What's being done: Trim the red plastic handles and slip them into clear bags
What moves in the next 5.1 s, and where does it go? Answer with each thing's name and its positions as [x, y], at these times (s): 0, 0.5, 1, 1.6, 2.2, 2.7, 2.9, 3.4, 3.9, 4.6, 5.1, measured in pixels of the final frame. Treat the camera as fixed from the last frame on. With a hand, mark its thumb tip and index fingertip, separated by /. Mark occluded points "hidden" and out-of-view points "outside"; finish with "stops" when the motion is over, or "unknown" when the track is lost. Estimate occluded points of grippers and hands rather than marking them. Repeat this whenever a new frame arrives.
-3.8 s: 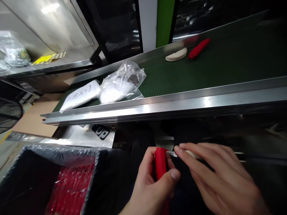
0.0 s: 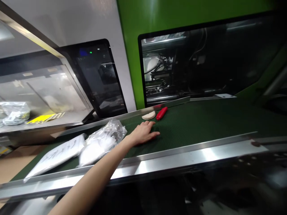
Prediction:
red plastic handle: [161, 113] [166, 110] [145, 202] outside outside outside outside outside outside outside outside
left hand: [159, 134]/[156, 125] [171, 113]/[168, 109] [156, 186]/[153, 173] outside outside outside outside outside outside outside outside

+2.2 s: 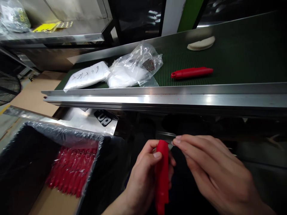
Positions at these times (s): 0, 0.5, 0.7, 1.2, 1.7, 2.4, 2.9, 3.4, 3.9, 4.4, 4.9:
red plastic handle: [162, 176] [161, 176] [159, 174] [153, 164] [150, 158] [166, 175] [170, 175] [175, 181] [177, 181] [177, 184] [173, 191]
cream-handled trimming knife: [172, 143] [171, 151] [169, 158] [178, 174] [187, 173] [196, 142] [197, 147] [191, 140] [182, 150] [185, 153] [188, 141]
left hand: [159, 151]/[166, 150] [158, 151]/[164, 150] [156, 147]/[161, 147] [151, 139]/[156, 139] [149, 133]/[153, 131] [184, 165]/[173, 156] [183, 162]/[173, 151] [186, 174]/[177, 162] [183, 171]/[181, 159] [182, 172]/[181, 161] [168, 157]/[187, 163]
right hand: [191, 154]/[176, 144] [190, 161]/[174, 153] [191, 169]/[172, 158] [184, 184]/[166, 175] [201, 184]/[185, 176] [186, 146]/[185, 129] [198, 157]/[184, 144] [205, 153]/[194, 141] [200, 164]/[188, 151] [202, 165]/[191, 153] [204, 154]/[194, 142]

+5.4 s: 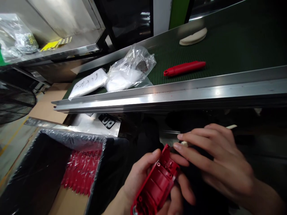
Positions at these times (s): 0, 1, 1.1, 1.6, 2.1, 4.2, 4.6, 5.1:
red plastic handle: [156, 184] [179, 202] [162, 192] [152, 174] [144, 149] [117, 138] [129, 146] [150, 144]
cream-handled trimming knife: [187, 143] [216, 123] [196, 129] [186, 144] hidden hidden [216, 75] [216, 75]
small clear plastic bag: hidden hidden hidden hidden hidden [134, 85] [140, 142] [151, 139]
left hand: [157, 148]/[188, 164] [177, 173]/[204, 206] [169, 163]/[199, 193] [152, 140]/[174, 147] [134, 126]/[146, 126] [119, 138]/[126, 133] [139, 142]/[134, 141] [153, 150]/[147, 131]
right hand: [194, 157]/[175, 150] [211, 137]/[196, 129] [210, 139]/[196, 129] [194, 158]/[181, 145] unknown

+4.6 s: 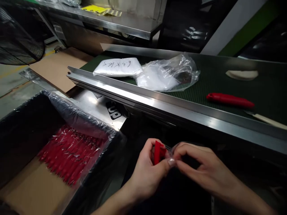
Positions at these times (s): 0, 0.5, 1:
red plastic handle: [158, 153] [179, 160] [189, 163]
small clear plastic bag: [171, 155] [181, 154] [180, 163]
left hand: [175, 156]/[163, 150] [175, 166]/[174, 143] [170, 150]/[167, 151]
right hand: [176, 160]/[176, 163] [188, 168]/[182, 165] [209, 189]/[206, 187]

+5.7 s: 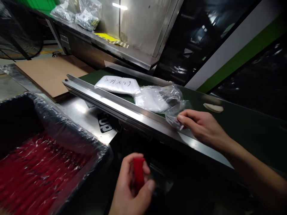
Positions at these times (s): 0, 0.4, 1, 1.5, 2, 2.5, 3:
red plastic handle: [139, 173] [146, 178] [151, 183] [165, 184] [188, 190] [169, 198] [171, 182]
small clear plastic bag: [177, 116] [165, 172] [164, 185] [177, 193] [174, 188] [168, 193] [165, 178]
left hand: [154, 177]/[141, 158] [160, 177]/[149, 167] [157, 189]/[153, 172] [159, 189]/[160, 164] [152, 171]/[150, 173] [160, 174]/[158, 178] [155, 189]/[161, 187]
right hand: [179, 116]/[179, 125] [164, 174]/[169, 190] [165, 185]/[169, 191] [173, 193]/[170, 179] outside/[209, 209] outside [184, 207]/[179, 197]

